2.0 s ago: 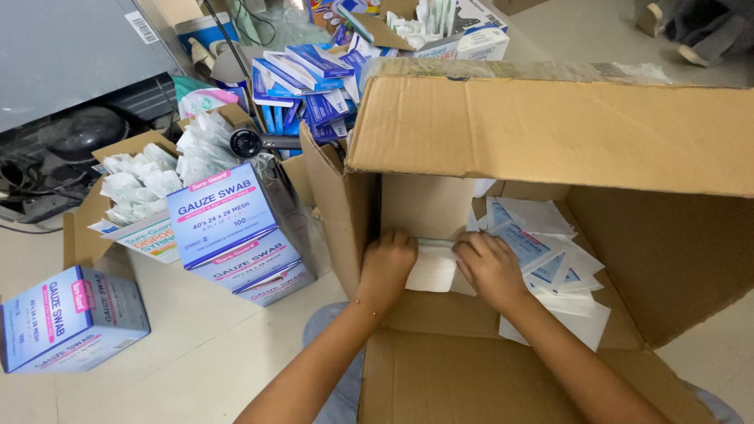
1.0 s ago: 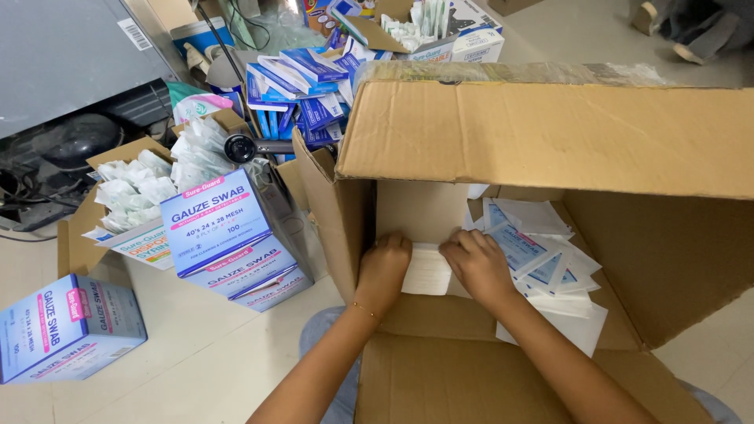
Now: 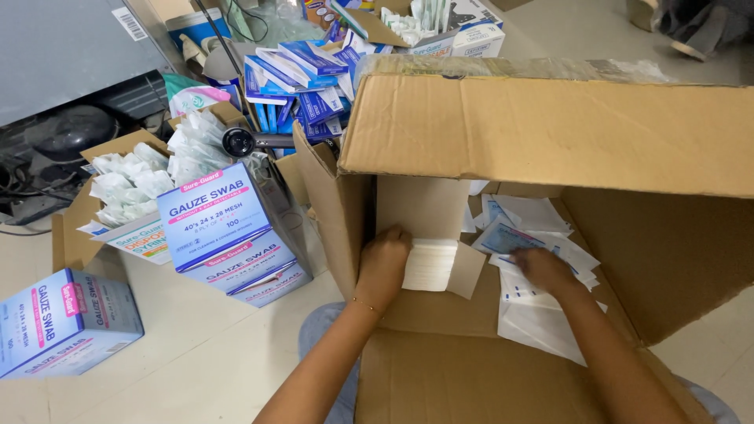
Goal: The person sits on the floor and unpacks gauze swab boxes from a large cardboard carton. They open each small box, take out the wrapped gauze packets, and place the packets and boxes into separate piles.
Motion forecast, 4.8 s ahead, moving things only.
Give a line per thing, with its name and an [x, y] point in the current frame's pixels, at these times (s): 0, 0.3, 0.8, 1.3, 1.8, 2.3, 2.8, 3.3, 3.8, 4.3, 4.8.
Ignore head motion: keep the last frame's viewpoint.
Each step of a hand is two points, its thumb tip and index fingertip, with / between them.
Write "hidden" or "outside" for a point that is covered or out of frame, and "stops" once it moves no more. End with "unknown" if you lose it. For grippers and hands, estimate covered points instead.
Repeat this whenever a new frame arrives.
white wrapped gauze packet: [509, 240] [535, 253] [490, 304] [419, 293] [421, 291] [422, 292] [420, 290] [416, 283] [421, 272] [425, 265] [423, 255]
left hand: [395, 253]/[405, 245] [445, 270]/[464, 249] [453, 320]/[479, 290] [393, 316]/[406, 276] [397, 316]/[410, 277] [395, 316]/[412, 279] [395, 313]/[409, 277] [390, 305]/[401, 271] [400, 275]/[405, 253] [400, 264]/[402, 262] [397, 268]/[401, 266]
right hand: [515, 258]/[511, 257] [570, 236]/[566, 234] [510, 262]/[501, 268] [478, 330]/[441, 269] [480, 310]/[444, 270] [476, 310]/[441, 275] [478, 304]/[440, 270] [462, 288]/[436, 260] [452, 281]/[453, 275] [450, 278]/[449, 274] [449, 269]/[447, 256]

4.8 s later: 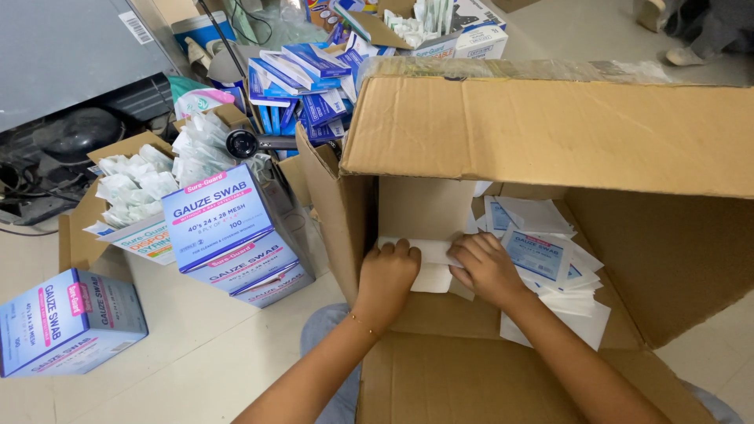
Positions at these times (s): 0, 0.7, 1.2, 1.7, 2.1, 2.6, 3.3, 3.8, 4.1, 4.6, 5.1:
white wrapped gauze packet: [535, 256] [535, 256] [535, 256] [530, 258] [537, 252] [534, 315] [441, 316] [425, 289] [424, 289] [425, 292] [429, 282]
left hand: [402, 266]/[405, 263] [395, 258]/[406, 247] [396, 250]/[404, 239] [395, 259]/[404, 243] [440, 283]/[437, 270] [487, 321]/[512, 299] [400, 326]/[411, 281] [391, 313]/[402, 271] [391, 313]/[400, 274] [391, 323]/[402, 277] [400, 316]/[404, 264]
right hand: [453, 267]/[451, 253] [449, 251]/[451, 246] [446, 248]/[453, 241] [522, 282]/[536, 255] [545, 275]/[545, 277] [546, 275]/[536, 273] [488, 319]/[462, 292] [470, 289]/[448, 272] [466, 294]/[443, 274] [469, 296]/[443, 277] [473, 277]/[448, 259]

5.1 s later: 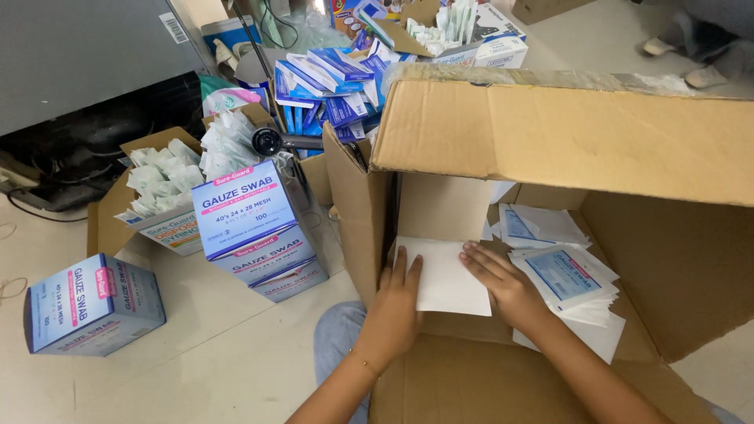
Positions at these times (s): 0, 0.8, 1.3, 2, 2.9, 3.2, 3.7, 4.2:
blue gauze swab box filled with packets: [436, 266] [436, 266] [436, 266] [436, 266] [436, 266] [436, 266] [439, 272] [469, 267]
white wrapped gauze packet: [442, 277] [444, 267] [449, 253] [447, 243] [448, 242] [446, 238] hidden hidden
left hand: [412, 310]/[417, 258] [424, 275]/[427, 274] [413, 253]/[417, 242] [418, 243]/[425, 237] [412, 247]/[417, 245] [408, 247]/[416, 240] [430, 270]/[417, 230] [434, 304]/[388, 249]
right hand: [485, 274]/[461, 255] [480, 284]/[474, 270] [475, 275]/[472, 262] [469, 259]/[468, 245] [469, 250]/[469, 244] [465, 247]/[467, 240] [477, 274]/[486, 268] [528, 279]/[510, 270]

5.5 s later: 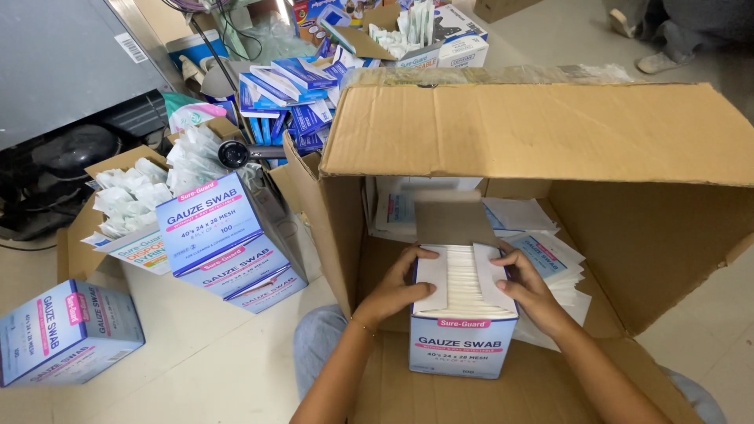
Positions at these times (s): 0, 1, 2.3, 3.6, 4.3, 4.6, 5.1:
blue gauze swab box filled with packets: [462, 306] [469, 311] [467, 300] [463, 286] stops
left hand: [432, 290]/[435, 259] [432, 283]/[435, 269] [438, 316]/[414, 293] [424, 298]/[427, 281] [425, 299]/[429, 291] [433, 310]/[428, 297] [453, 314]/[426, 313]
right hand: [498, 281]/[495, 265] [492, 298]/[492, 270] [497, 324]/[493, 290] [502, 303]/[489, 286] [505, 304]/[487, 290] [504, 305]/[484, 293] [487, 326]/[485, 308]

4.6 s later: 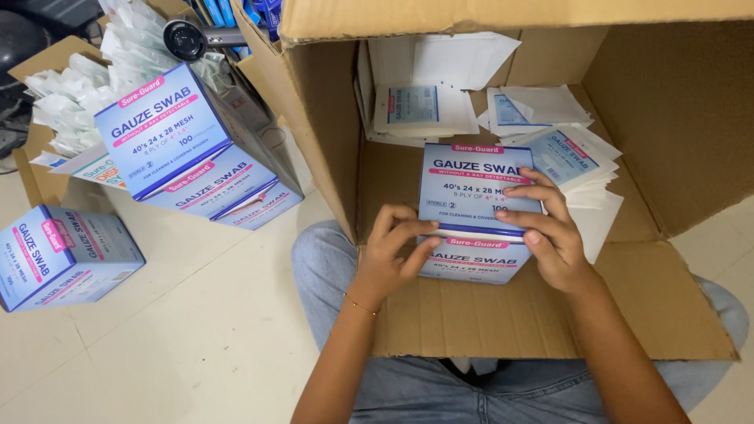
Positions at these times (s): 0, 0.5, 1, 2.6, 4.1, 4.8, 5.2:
blue gauze swab box filled with packets: [476, 213] [477, 217] [481, 214] hidden [54, 67] [127, 134] [127, 134]
blue gauze swab box: [66, 258] [66, 258] [66, 258] [66, 258] [66, 258] [63, 270] [75, 283]
left hand: [439, 241]/[433, 227] [463, 245]/[431, 246] [476, 248]/[471, 230] unknown
right hand: [526, 230]/[500, 218] [502, 254]/[500, 235] [505, 244]/[537, 238] unknown

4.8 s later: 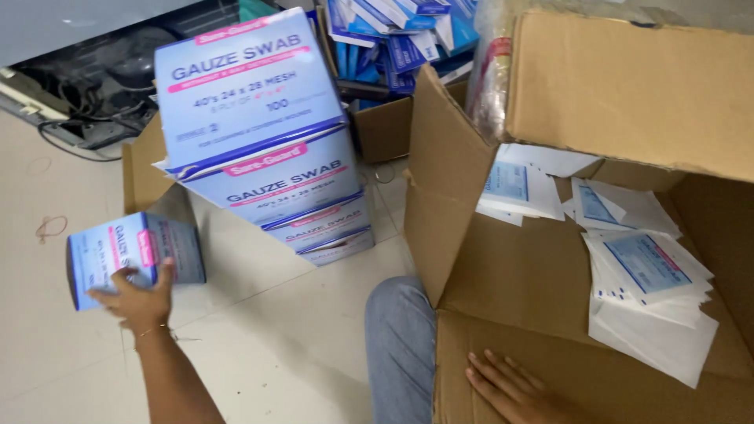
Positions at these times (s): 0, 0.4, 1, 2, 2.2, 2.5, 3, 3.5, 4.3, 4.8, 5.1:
blue gauze swab box: [133, 259] [132, 270] [140, 288] [208, 295] [226, 293] [272, 343] [266, 382] [634, 370] [611, 351] [599, 342] [603, 348]
left hand: [173, 264]/[131, 270] [142, 284]/[70, 300] [169, 320]/[135, 323] [230, 324]/[154, 278] [250, 335]/[181, 270] [303, 393]/[259, 297] outside/[226, 380] outside/[518, 310] outside/[506, 313] outside/[509, 313] outside/[514, 315]
right hand: outside/[468, 365] outside/[465, 378] outside/[463, 374] outside/[474, 361] outside/[473, 363] outside/[460, 360] outside/[503, 349] [737, 423]/[683, 369] outside/[651, 352] outside/[630, 351] outside/[634, 352]

